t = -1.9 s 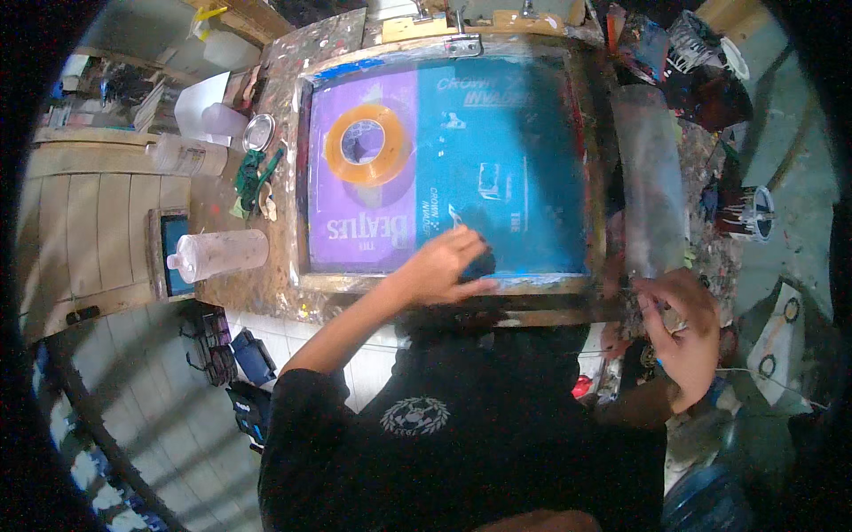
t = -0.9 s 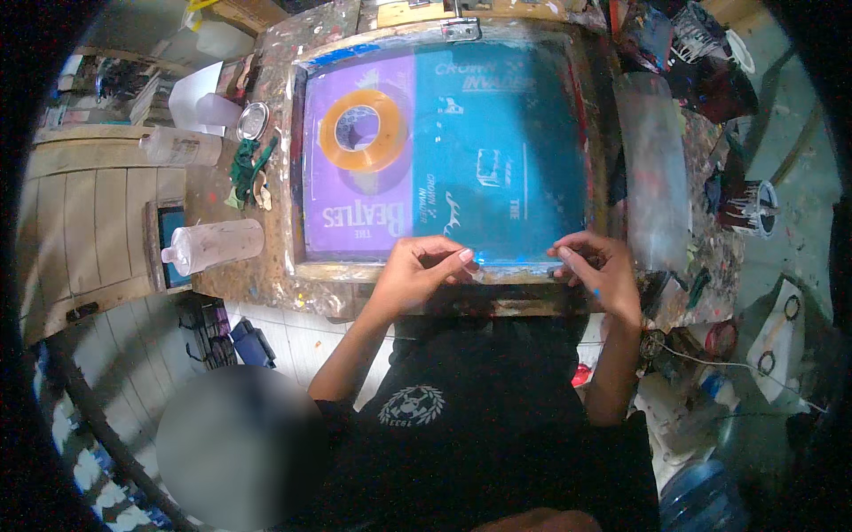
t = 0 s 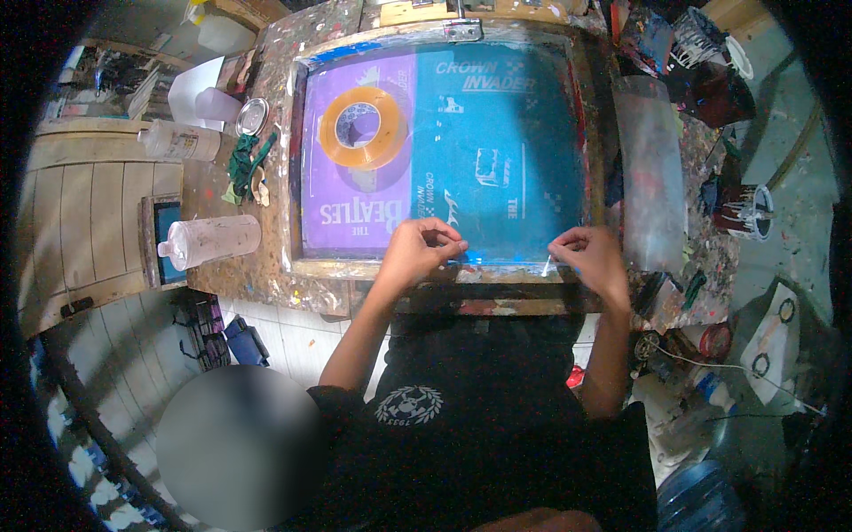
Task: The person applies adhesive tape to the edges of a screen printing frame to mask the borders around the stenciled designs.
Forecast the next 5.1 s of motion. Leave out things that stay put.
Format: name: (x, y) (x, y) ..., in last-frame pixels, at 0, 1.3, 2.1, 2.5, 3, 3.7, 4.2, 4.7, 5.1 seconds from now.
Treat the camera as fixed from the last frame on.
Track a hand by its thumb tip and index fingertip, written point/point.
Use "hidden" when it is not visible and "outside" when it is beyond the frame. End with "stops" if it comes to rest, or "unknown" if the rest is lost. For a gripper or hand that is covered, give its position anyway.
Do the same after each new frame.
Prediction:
roll of clear yellowish tape: (361, 128) (361, 128) (361, 128) (361, 128) (394, 234) (327, 349) (327, 212) (373, 101) (376, 111)
strip of clear tape: (507, 255) (499, 240) (507, 250) (488, 248) (488, 248) hidden hidden hidden hidden
strip of clear tape: hidden hidden hidden hidden hidden hidden (600, 271) (555, 209) (526, 182)
left hand: (463, 247)/(456, 244) (454, 249)/(435, 220) (487, 289)/(483, 265) (451, 230)/(430, 185) (412, 252)/(398, 222) (373, 477)/(367, 491) (380, 291)/(394, 273) (415, 116)/(418, 94) (453, 120)/(438, 84)
right hand: (553, 248)/(557, 248) (548, 253)/(564, 239) (517, 284)/(533, 270) (440, 112)/(442, 83) (507, 217)/(507, 224) (711, 379)/(721, 374) (621, 263)/(626, 255) (580, 212)/(575, 199) (556, 188)/(551, 177)

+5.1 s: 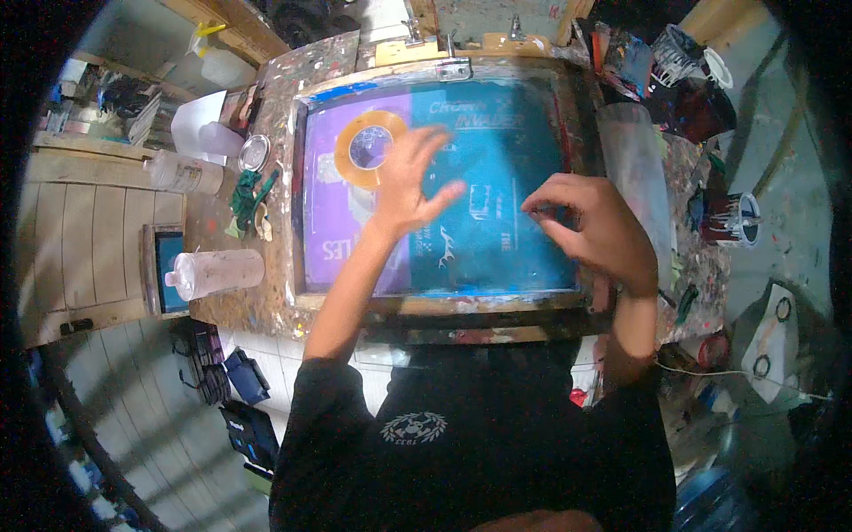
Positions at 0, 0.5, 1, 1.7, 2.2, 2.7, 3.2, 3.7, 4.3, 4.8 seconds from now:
strip of clear tape: (516, 215) (513, 212) (508, 213) (505, 212) (502, 210) (501, 207) (499, 208) (501, 204) (502, 210) (482, 205)
left hand: (447, 158)/(433, 125) (471, 219)/(468, 215) (463, 217)/(460, 217) (460, 216)/(456, 214) (458, 218)/(453, 211) (457, 218)/(443, 195) (459, 218)/(439, 196) (455, 209)/(433, 189) (488, 238)/(480, 195) (422, 204)/(405, 167)
right hand: (544, 219)/(539, 209) (552, 217)/(550, 208) (551, 220)/(551, 210) (552, 223)/(554, 214) (552, 222)/(555, 213) (550, 221)/(556, 206) (547, 219)/(557, 210) (555, 206)/(563, 201) (509, 239)/(528, 200) (488, 173)/(497, 143)

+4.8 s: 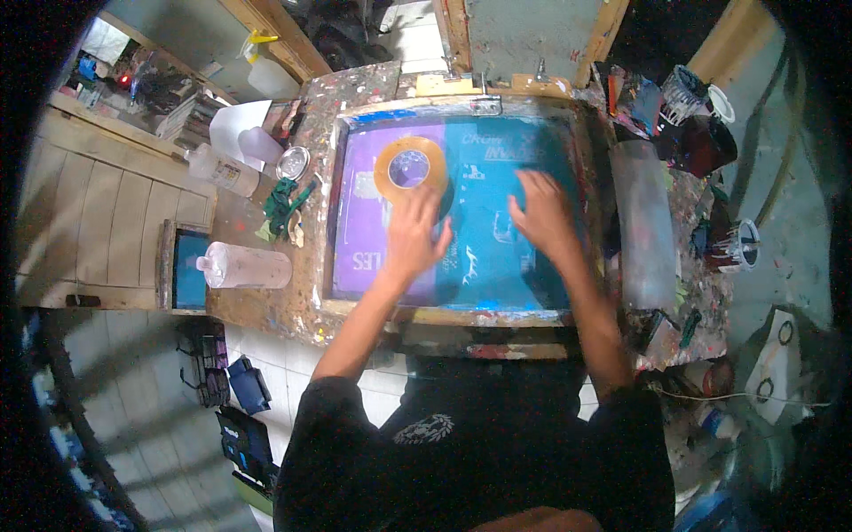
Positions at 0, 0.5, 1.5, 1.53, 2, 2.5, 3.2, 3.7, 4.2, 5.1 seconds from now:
roll of clear yellowish tape: (410, 169) (417, 193) (319, 323) (314, 325) (366, 171) (389, 150) stops
strip of clear tape: hidden hidden hidden hidden (622, 285) (556, 231) (531, 230) (522, 222) (519, 215) (520, 216)
left hand: (450, 226)/(438, 190) (434, 222)/(415, 196) (362, 495)/(382, 481) (364, 490)/(376, 479) (395, 214)/(412, 185) (429, 159)/(425, 140) (487, 246)/(491, 237) (478, 221)/(477, 217) (476, 224)/(465, 197) (477, 218)/(454, 193)
right hand: (512, 202)/(521, 175) (464, 194)/(458, 184) (719, 385)/(733, 372) (713, 369)/(726, 355) (641, 282)/(642, 276) (588, 232)/(581, 220) (573, 220)/(573, 219) (564, 230)/(566, 221) (563, 226)/(568, 212) (567, 218)/(572, 205)

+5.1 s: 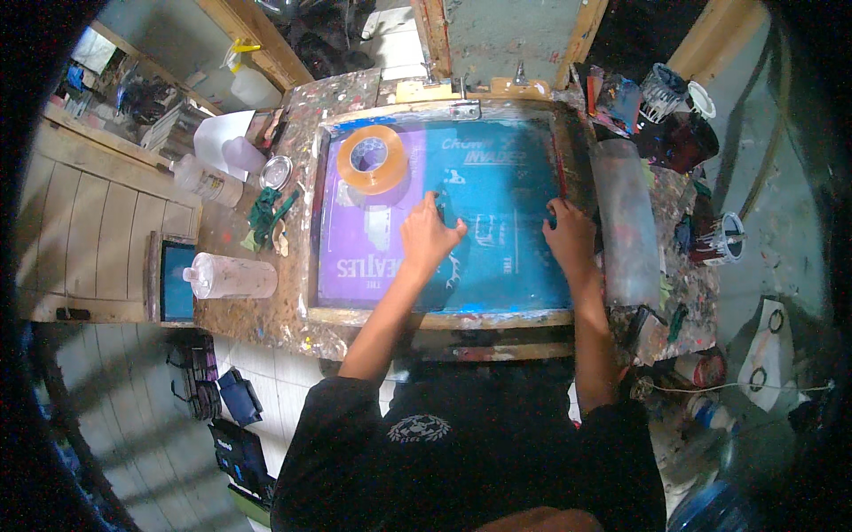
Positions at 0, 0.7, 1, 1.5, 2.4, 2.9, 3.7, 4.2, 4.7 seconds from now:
roll of clear yellowish tape: (371, 160) (371, 160) (371, 160) (371, 160) (390, 260) (320, 287) (354, 154) (367, 164) (367, 167)
strip of clear tape: hidden hidden hidden hidden hidden hidden (583, 266) (515, 209) (506, 208)
left hand: (458, 222)/(435, 198) (487, 236)/(481, 215) (484, 229)/(470, 203) (450, 235)/(443, 204) (405, 281)/(391, 264) (387, 443)/(387, 429) (394, 168)/(395, 154) (409, 166)/(397, 148) (470, 214)/(467, 210)
right hand: (549, 218)/(553, 206) (536, 233)/(535, 218) (521, 232)/(529, 207) (518, 236)/(538, 217) (516, 244)/(515, 251) (685, 372)/(699, 373) (602, 267)/(601, 254) (537, 210)/(534, 199) (546, 201)/(547, 199)

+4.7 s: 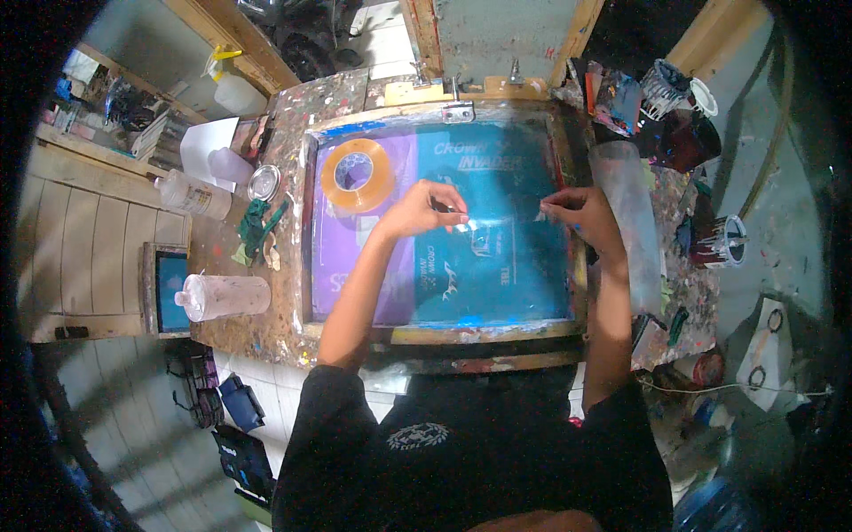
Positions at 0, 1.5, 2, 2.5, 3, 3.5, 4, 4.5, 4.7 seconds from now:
strip of clear tape: (503, 215) (494, 205) (495, 205) (495, 202) (496, 200) (503, 196) (501, 197) (508, 193) (511, 192)
left hand: (466, 223)/(463, 219) (451, 215)/(442, 201) (454, 215)/(443, 200) (454, 211)/(437, 187) (452, 202)/(434, 186) (504, 228)/(503, 209) (464, 202)/(450, 188) (475, 203)/(459, 186) (478, 207)/(466, 189)
right hand: (545, 208)/(545, 205) (540, 219)/(545, 204) (540, 216)/(546, 204) (538, 217)/(543, 203) (539, 209)/(545, 197) (547, 196)/(553, 192) (546, 208)/(550, 198) (560, 197)/(561, 191) (561, 206)/(559, 191)

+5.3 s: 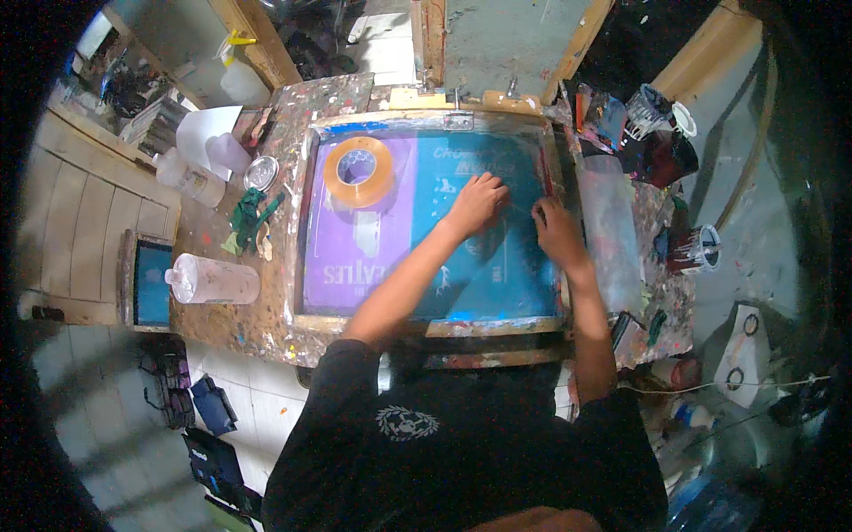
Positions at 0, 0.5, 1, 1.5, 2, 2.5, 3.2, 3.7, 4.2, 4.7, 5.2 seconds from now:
strip of clear tape: (509, 201) (501, 205) (493, 210) (488, 216) (490, 221) (491, 223) (492, 220) (489, 215) stops
left hand: (500, 208)/(504, 195) (488, 209)/(491, 200) (471, 214)/(473, 207) (451, 220)/(453, 217) (455, 229)/(456, 226) (455, 229)/(456, 227) (447, 219)/(444, 215) (443, 208)/(444, 214) (441, 210)/(441, 208) stops
right hand: (534, 218)/(538, 208) (518, 213)/(517, 207) (519, 219)/(521, 215) (522, 221)/(524, 217) (527, 228)/(531, 223) (526, 229)/(529, 222) (537, 220)/(535, 215) stops

